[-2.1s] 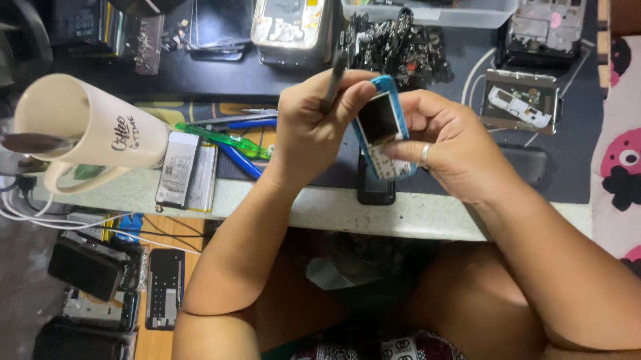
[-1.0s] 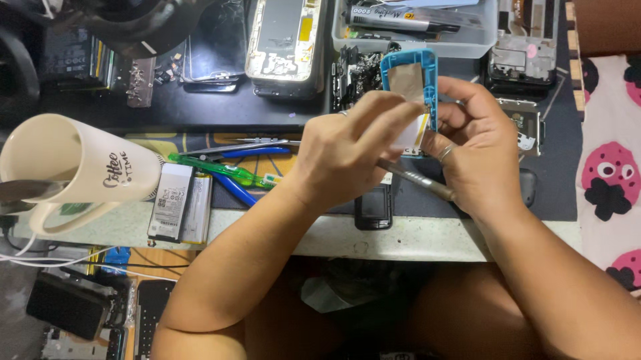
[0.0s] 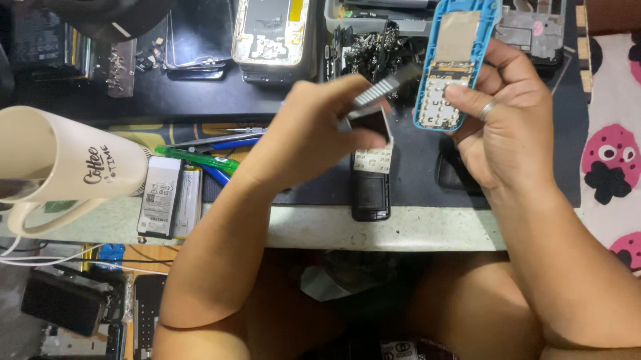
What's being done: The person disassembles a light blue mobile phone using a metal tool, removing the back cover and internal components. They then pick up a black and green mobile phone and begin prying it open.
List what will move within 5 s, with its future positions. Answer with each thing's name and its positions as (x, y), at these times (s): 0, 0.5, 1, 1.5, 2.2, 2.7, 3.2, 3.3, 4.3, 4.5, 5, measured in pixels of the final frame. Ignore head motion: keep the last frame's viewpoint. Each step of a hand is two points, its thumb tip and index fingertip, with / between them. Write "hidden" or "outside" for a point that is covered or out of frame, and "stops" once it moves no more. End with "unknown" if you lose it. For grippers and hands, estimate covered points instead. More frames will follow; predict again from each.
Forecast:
light blue phone housing: (456, 62) (401, 100) (390, 110) (393, 108) (393, 94) (385, 95) (405, 95) (403, 96) (424, 75) (429, 75) (470, 66)
metal craft knife tool: (376, 93) (395, 97) (360, 95) (362, 92) (333, 65) (326, 73) (325, 61) (323, 61) (334, 56) (340, 60) (345, 65)
small LCD screen: (371, 124) (359, 168) stops
small speaker with foil tape: (458, 36) (396, 76) (383, 102) hidden hidden hidden (380, 84) (378, 82) (399, 92) (394, 100) (402, 94)
phone circuit board with keypad contacts: (444, 97) (408, 129) (398, 134) (400, 134) hidden hidden (409, 129) (408, 129) (430, 106) (431, 112) (466, 101)
left hand: (373, 149)/(370, 107) (378, 105)/(383, 64) (369, 92)/(360, 81) (390, 92)/(362, 83) (380, 94)/(377, 74) (373, 99)/(370, 95) (369, 92)/(370, 94) (370, 90)/(372, 94) (380, 95)/(387, 68) (387, 105)/(389, 75) (386, 101)/(389, 77)
right hand: (450, 88)/(470, 42) (409, 125)/(425, 76) (396, 135)/(402, 88) (396, 135)/(409, 83) (388, 134)/(405, 91) (382, 138)/(398, 100) (417, 114)/(422, 70) (415, 115)/(419, 71) (433, 98)/(457, 63) (444, 96)/(472, 54) (484, 79)/(487, 57)

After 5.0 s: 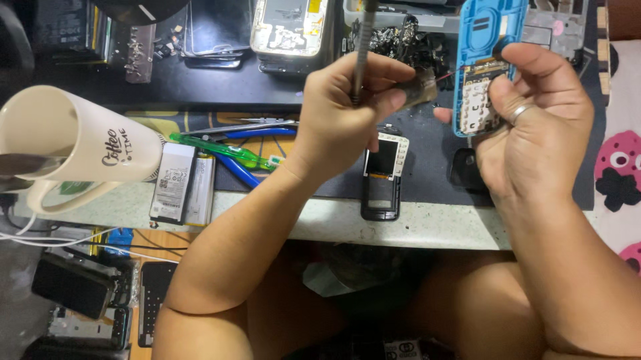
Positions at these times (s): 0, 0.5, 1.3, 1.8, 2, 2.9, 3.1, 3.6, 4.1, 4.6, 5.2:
light blue phone housing: (488, 62) (493, 55) (453, 64) (459, 68) (450, 69) (483, 84) (483, 83) (482, 81) (463, 71) (431, 55) (449, 57)
metal craft knife tool: (362, 57) (382, 60) (375, 53) (374, 53) (387, 55) (474, 142) (440, 164) (415, 148) (413, 125) (392, 101) (339, 169)
small speaker with foil tape: (418, 88) (421, 99) (430, 85) (407, 96) hidden hidden hidden hidden hidden (374, 128) (374, 128)
phone circuit board with keypad contacts: (482, 98) (492, 86) (456, 106) (457, 100) (447, 102) (451, 121) (455, 118) (465, 110) (445, 98) (426, 84) (444, 85)
left hand: (401, 95)/(406, 71) (411, 105)/(426, 72) (417, 92)/(423, 69) (399, 79)/(412, 68) (422, 99)/(416, 70) (421, 123)/(423, 119) (408, 144)/(420, 143) (383, 150)/(382, 151) (409, 153)/(389, 124) (404, 111)/(389, 103) (415, 126)/(422, 118)
right hand: (502, 77)/(507, 53) (506, 61)/(512, 50) (435, 93)/(441, 76) (462, 85)/(492, 38) (461, 94)/(481, 34) (474, 99)/(487, 87) (512, 92)/(521, 75) (508, 72)/(490, 42) (489, 62)/(475, 43) (452, 93)/(443, 62) (473, 90)/(461, 65)

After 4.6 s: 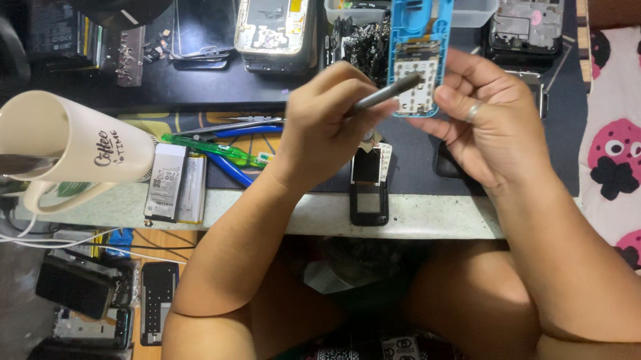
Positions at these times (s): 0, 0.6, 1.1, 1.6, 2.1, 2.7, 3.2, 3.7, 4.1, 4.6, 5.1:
light blue phone housing: (420, 50) (438, 51) (441, 49) (440, 49) (448, 54) (436, 65) (448, 56) (430, 57) (428, 65) (428, 93) (424, 104)
metal craft knife tool: (381, 97) (327, 166) (340, 186) (338, 202) (359, 237) (353, 235) (275, 193) (411, 131) (393, 140) (287, 56) (284, 48)
phone circuit board with keypad contacts: (417, 79) (435, 80) (439, 77) (440, 77) (449, 82) (447, 87) (441, 83) (412, 92) (395, 69) (359, 77) (352, 80)
left hand: (393, 107)/(378, 99) (401, 121)/(406, 112) (400, 143)/(398, 135) (402, 149)/(400, 145) (404, 160)/(390, 175) (405, 155)/(398, 170) (371, 128)/(382, 126) (427, 142)/(399, 77) (379, 99)/(376, 80) (339, 58)/(338, 69) (324, 51)/(330, 62)
right hand: (442, 87)/(432, 56) (463, 84)/(450, 59) (469, 81)/(453, 53) (475, 82)/(456, 59) (487, 85)/(459, 74) (479, 94)/(456, 85) (473, 92)/(460, 74) (441, 108)/(438, 84) (438, 103)/(444, 74) (454, 87)/(438, 85) (443, 94)/(432, 94)

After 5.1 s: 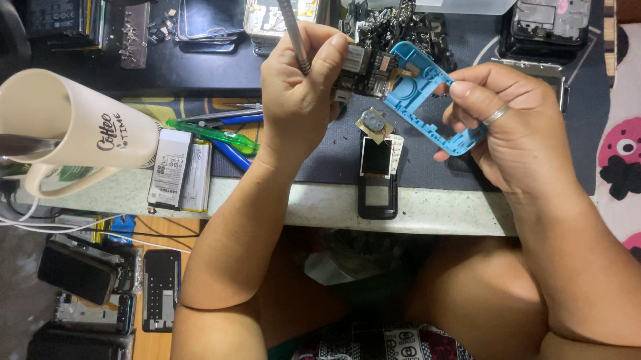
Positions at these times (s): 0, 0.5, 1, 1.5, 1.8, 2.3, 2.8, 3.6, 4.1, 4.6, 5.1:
light blue phone housing: (437, 98) (456, 91) (438, 91) (436, 100) (440, 103) (418, 145) (419, 149) (409, 152) stops
metal craft knife tool: (294, 35) (352, 65) (383, 90) (395, 59) (398, 61) (350, 49) (384, 63) (425, 112) (428, 102) (454, 145) (443, 187)
phone circuit board with keypad contacts: (364, 71) (402, 92) (402, 110) (401, 127) (383, 147) (357, 134) (363, 151) (379, 168) (396, 164) hidden hidden
left hand: (337, 40)/(341, 52) (394, 102)/(375, 85) (419, 117)/(413, 81) (415, 100)/(396, 98) (405, 113)/(391, 115) (371, 90)/(375, 89) (390, 125)/(393, 114) (399, 141)/(397, 136) (417, 134)/(413, 131) (402, 124)/(407, 123) (398, 160)/(400, 158)
right hand: (457, 88)/(445, 88) (451, 96)/(470, 83) (440, 111)/(448, 99) (432, 103)/(438, 83) (444, 92)/(445, 79) (421, 138)/(416, 120) (408, 144)/(412, 117) (412, 141)/(409, 122) (436, 126)/(447, 133) (444, 143)/(435, 125) (424, 172)/(428, 156)

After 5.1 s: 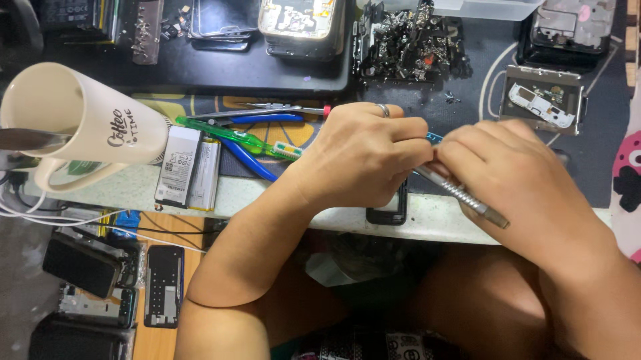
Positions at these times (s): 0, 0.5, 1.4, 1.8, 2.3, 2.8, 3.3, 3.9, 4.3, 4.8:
metal craft knife tool: (456, 192) (444, 194) (442, 102) (416, 117) (382, 138) (418, 255) (419, 246) (375, 43) (352, 24) (350, 40)
phone circuit board with keypad contacts: hidden hidden (407, 141) hidden hidden hidden hidden (416, 96) (426, 92) (425, 99)
left hand: (410, 163)/(413, 161) (400, 150)/(429, 149) (421, 148)/(424, 138) (416, 151)/(421, 148) (368, 85)/(385, 78) (430, 205)/(432, 196) (436, 204)/(430, 188) (420, 57)/(410, 56) (401, 59)/(395, 61) (399, 68)/(391, 70)
right hand: (435, 176)/(441, 160) (439, 149)/(442, 157) (455, 131)/(448, 157) (444, 155)/(454, 182) (513, 114)/(506, 126) (247, 71)/(233, 74) unknown

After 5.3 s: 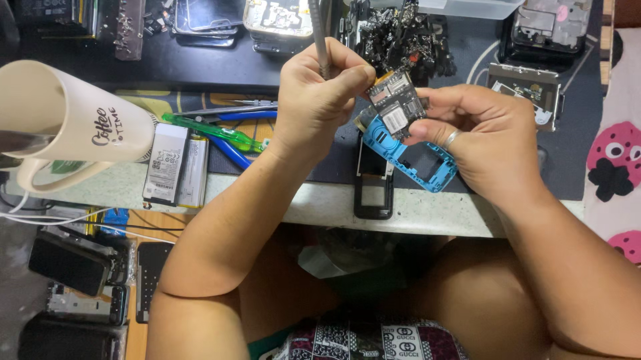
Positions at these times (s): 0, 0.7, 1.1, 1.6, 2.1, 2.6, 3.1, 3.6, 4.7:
metal craft knife tool: (319, 40) (306, 44) (341, 54) (332, 53) (339, 55) (323, 47) (304, 39) (282, 30) (346, 29)
phone circuit board with keypad contacts: (397, 104) (399, 91) (414, 101) (410, 86) (409, 104) (431, 87) (431, 86) (447, 85) (443, 85)
left hand: (367, 71)/(359, 75) (358, 59)/(350, 63) (382, 77)/(378, 80) (375, 78)/(376, 58) (379, 85)/(375, 58) (325, 156)/(334, 154) (353, 160)/(353, 154) (395, 63)/(395, 53) (399, 60)/(368, 26)
right hand: (418, 127)/(418, 93) (424, 122)/(435, 89) (429, 115)/(447, 83) (427, 110)/(449, 100) (427, 118)/(430, 91) (450, 102)/(462, 81) (444, 99)/(456, 78) (440, 97)/(445, 77) (436, 93)/(440, 79)

